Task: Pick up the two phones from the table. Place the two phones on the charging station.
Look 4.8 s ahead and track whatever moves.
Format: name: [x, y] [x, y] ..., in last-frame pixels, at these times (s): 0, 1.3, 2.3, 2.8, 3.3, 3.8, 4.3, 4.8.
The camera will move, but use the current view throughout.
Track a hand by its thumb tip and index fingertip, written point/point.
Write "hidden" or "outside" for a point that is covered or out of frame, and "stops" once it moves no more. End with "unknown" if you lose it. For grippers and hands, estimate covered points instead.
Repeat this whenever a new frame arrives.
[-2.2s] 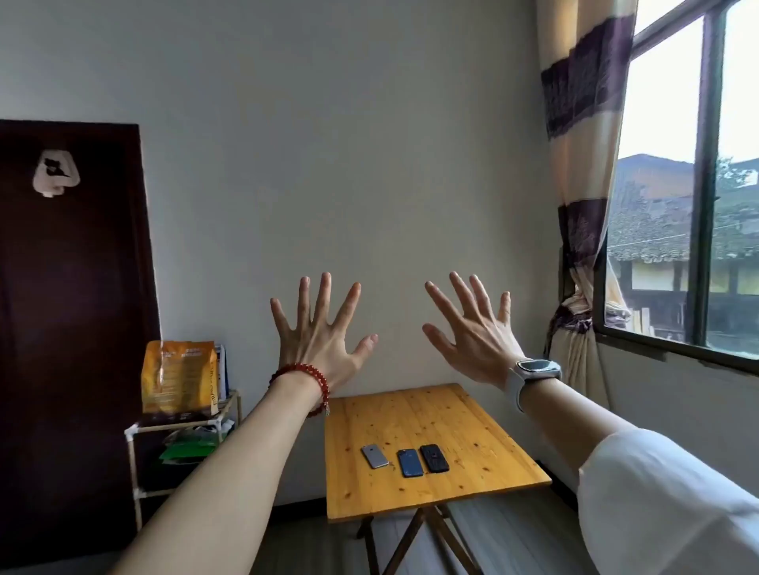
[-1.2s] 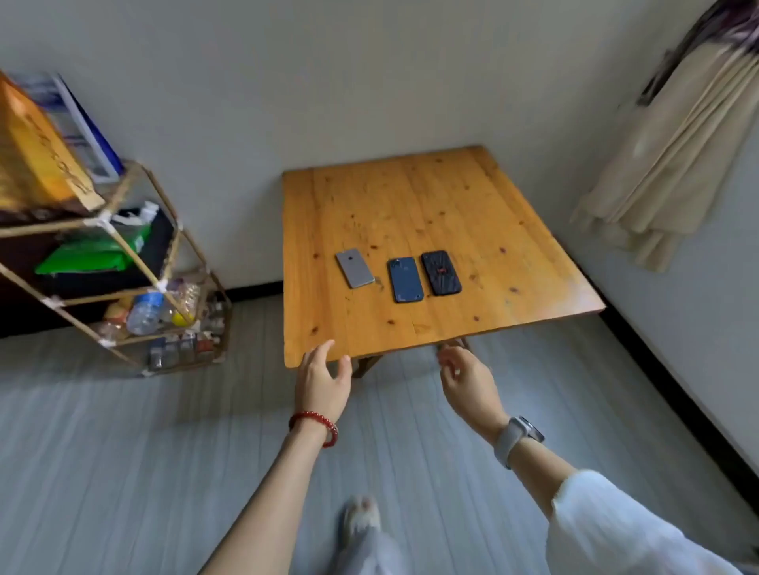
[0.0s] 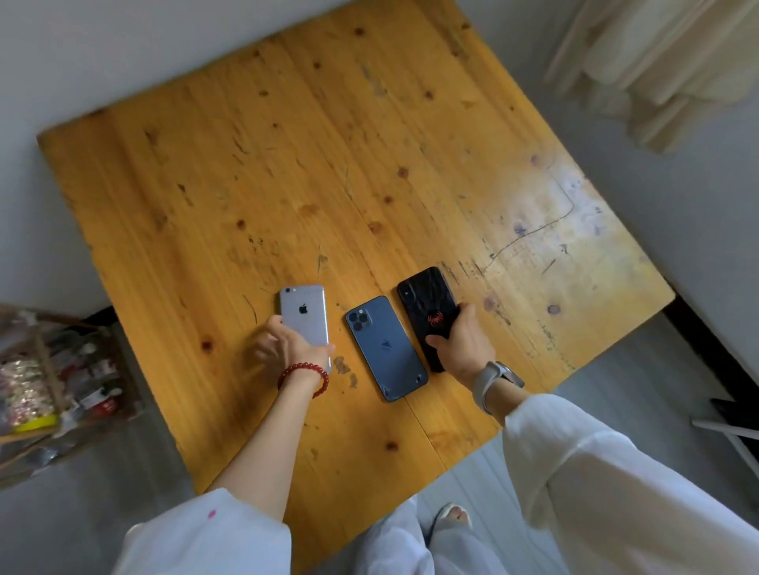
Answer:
silver iPhone: [305, 322] outside hidden hidden hidden hidden hidden hidden
black phone with red spider case: [431, 315] outside hidden hidden hidden hidden hidden hidden
left hand: [332, 349]/[283, 322] outside unknown
right hand: [430, 334]/[454, 315] outside unknown

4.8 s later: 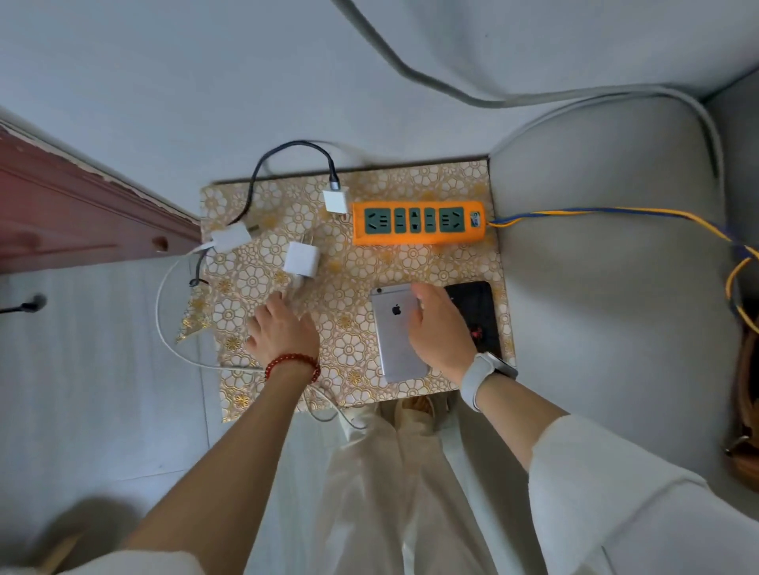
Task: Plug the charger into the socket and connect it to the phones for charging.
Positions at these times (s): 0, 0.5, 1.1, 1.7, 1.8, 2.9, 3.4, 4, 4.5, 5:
white charger with white cable: [301, 258] [346, 314] [504, 195] [467, 209] [464, 211] [451, 214] [452, 218] [452, 224] [455, 223] [461, 220]
left hand: [302, 313]/[277, 299] [316, 315]/[327, 311] [351, 340]/[363, 348] [331, 227]/[348, 229] [331, 228]/[347, 230] [338, 293]/[345, 286] [321, 306]/[336, 314] [376, 384]/[395, 389] [329, 409]/[348, 408] [404, 481]/[410, 481]
right hand: [416, 305]/[410, 284] [353, 319]/[330, 296] [489, 205]/[504, 186] [455, 211]/[472, 193] [451, 215]/[469, 197] [443, 231]/[454, 188] [369, 422]/[359, 426] [439, 308]/[411, 322] [452, 378]/[452, 384] [555, 354]/[541, 347]

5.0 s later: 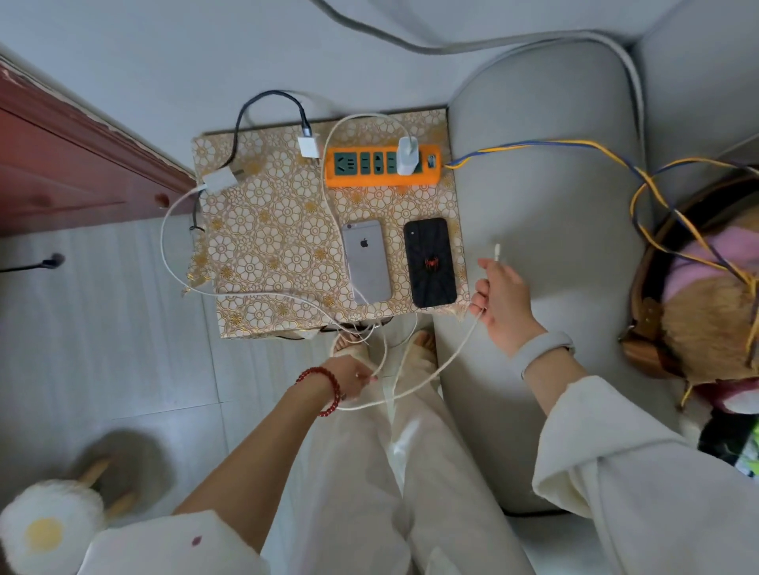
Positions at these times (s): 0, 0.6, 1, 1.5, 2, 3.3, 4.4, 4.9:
black phone with red spider case: [431, 262] [431, 262] [430, 263] [406, 271] [387, 250] [415, 263] [442, 250] [442, 250]
left hand: [366, 375]/[373, 379] [389, 282]/[382, 272] [417, 267]/[416, 262] [390, 276]/[396, 271] [372, 260]/[380, 255] [388, 270]/[390, 260] [375, 300]/[384, 291] [371, 310]/[374, 298]
right hand: [487, 269]/[475, 263] [463, 265]/[454, 271] [456, 263]/[445, 268] [457, 286]/[449, 300] [422, 293]/[417, 308] [431, 272]/[432, 268] [394, 242]/[396, 219] [479, 273]/[478, 239]

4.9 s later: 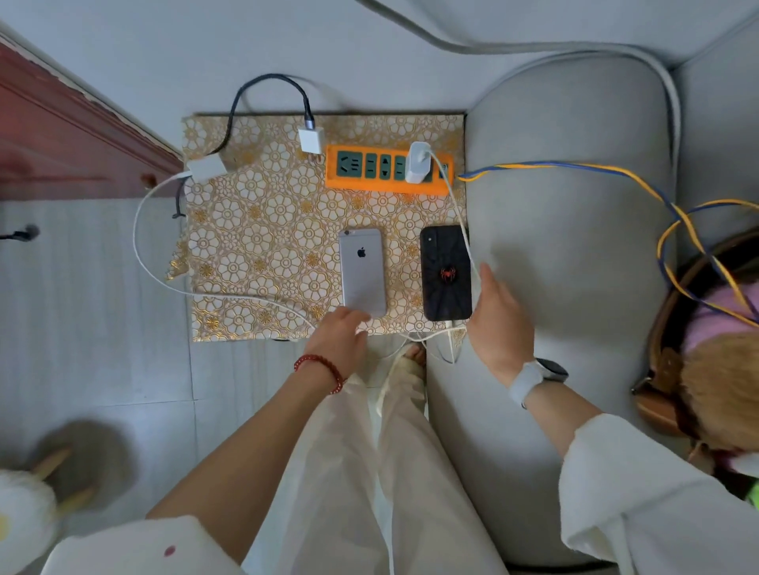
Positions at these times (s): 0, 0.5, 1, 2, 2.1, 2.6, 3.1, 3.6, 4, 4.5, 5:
white charger with white cable: [206, 167] [206, 167] [229, 187] [384, 143] [386, 148] [393, 153] [389, 159] [386, 160] [383, 160] [377, 158] [374, 162]
left hand: [363, 328]/[367, 314] [238, 242]/[228, 206] [192, 187]/[201, 194] [260, 168]/[266, 178] [261, 160]/[269, 172] [285, 151]/[287, 162] [284, 148]/[289, 161] [293, 173]/[294, 184] [281, 249]/[291, 254] [292, 269]/[301, 247] [284, 287]/[297, 290]
right hand: [485, 301]/[487, 262] [372, 223]/[355, 180] [322, 214]/[312, 182] [385, 161]/[385, 126] [389, 163]/[384, 131] [393, 171]/[395, 133] [384, 174]/[391, 144] [383, 173]/[391, 144] [390, 202]/[389, 162] [353, 308]/[341, 319] [338, 357]/[327, 375]

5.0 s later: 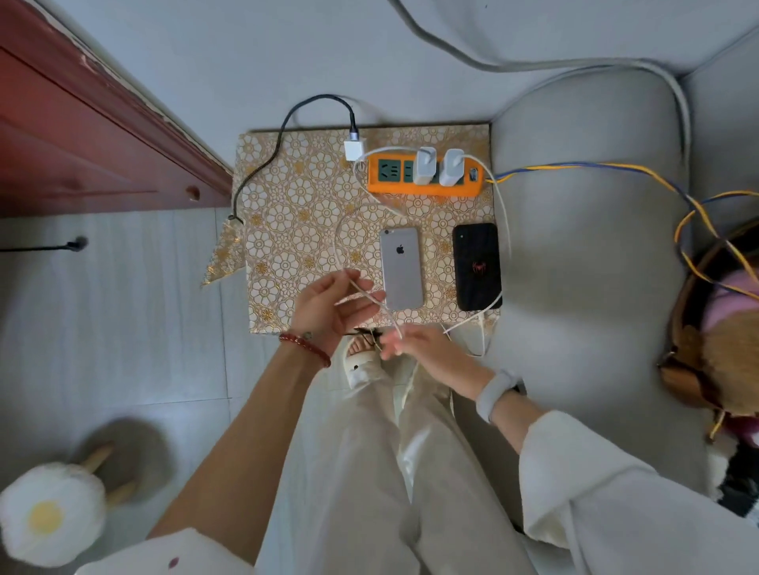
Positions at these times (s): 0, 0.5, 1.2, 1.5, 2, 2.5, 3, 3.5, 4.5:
left hand: [346, 275]/[360, 277] [352, 313]/[343, 265] [393, 351]/[390, 314] [306, 329]/[320, 337] [358, 333]/[369, 334] [400, 339]/[403, 304] [339, 351]/[350, 343] [344, 357]/[348, 349] [387, 278]/[392, 281]
right hand: [391, 337]/[381, 354] [424, 342]/[420, 362] [420, 339]/[414, 358] [459, 343]/[467, 357] [434, 339]/[444, 356] [420, 336]/[422, 350] [482, 302]/[474, 300] [460, 291]/[447, 286] [439, 281]/[427, 280]

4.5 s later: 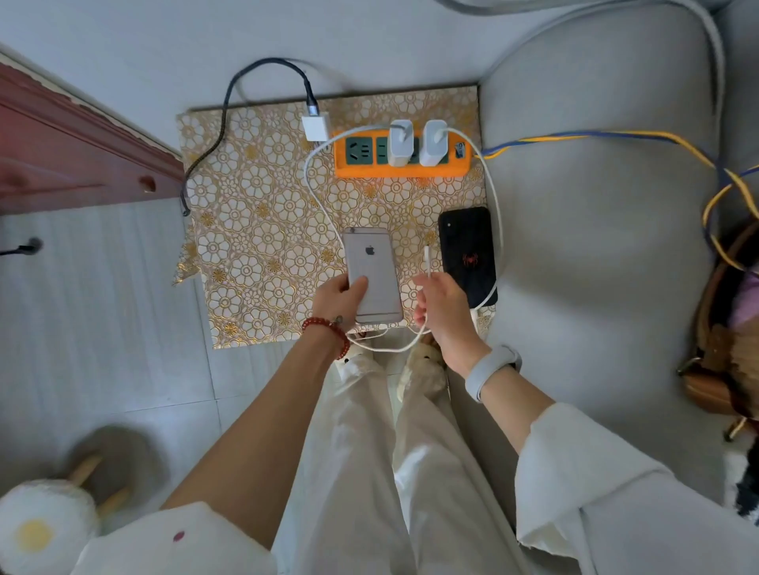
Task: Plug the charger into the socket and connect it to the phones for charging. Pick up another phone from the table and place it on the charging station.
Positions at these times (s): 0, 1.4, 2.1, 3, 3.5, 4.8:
silver iPhone: [374, 275] [352, 264] [352, 264] [389, 265] [428, 258] outside
left hand: [363, 280]/[370, 282] [347, 264]/[350, 262] [347, 267]/[352, 263] [378, 275]/[377, 270] [404, 274]/[393, 257] outside
right hand: [423, 282]/[409, 282] [393, 313]/[392, 330] [394, 312]/[389, 327] [418, 312]/[412, 328] [487, 301]/[475, 263] outside

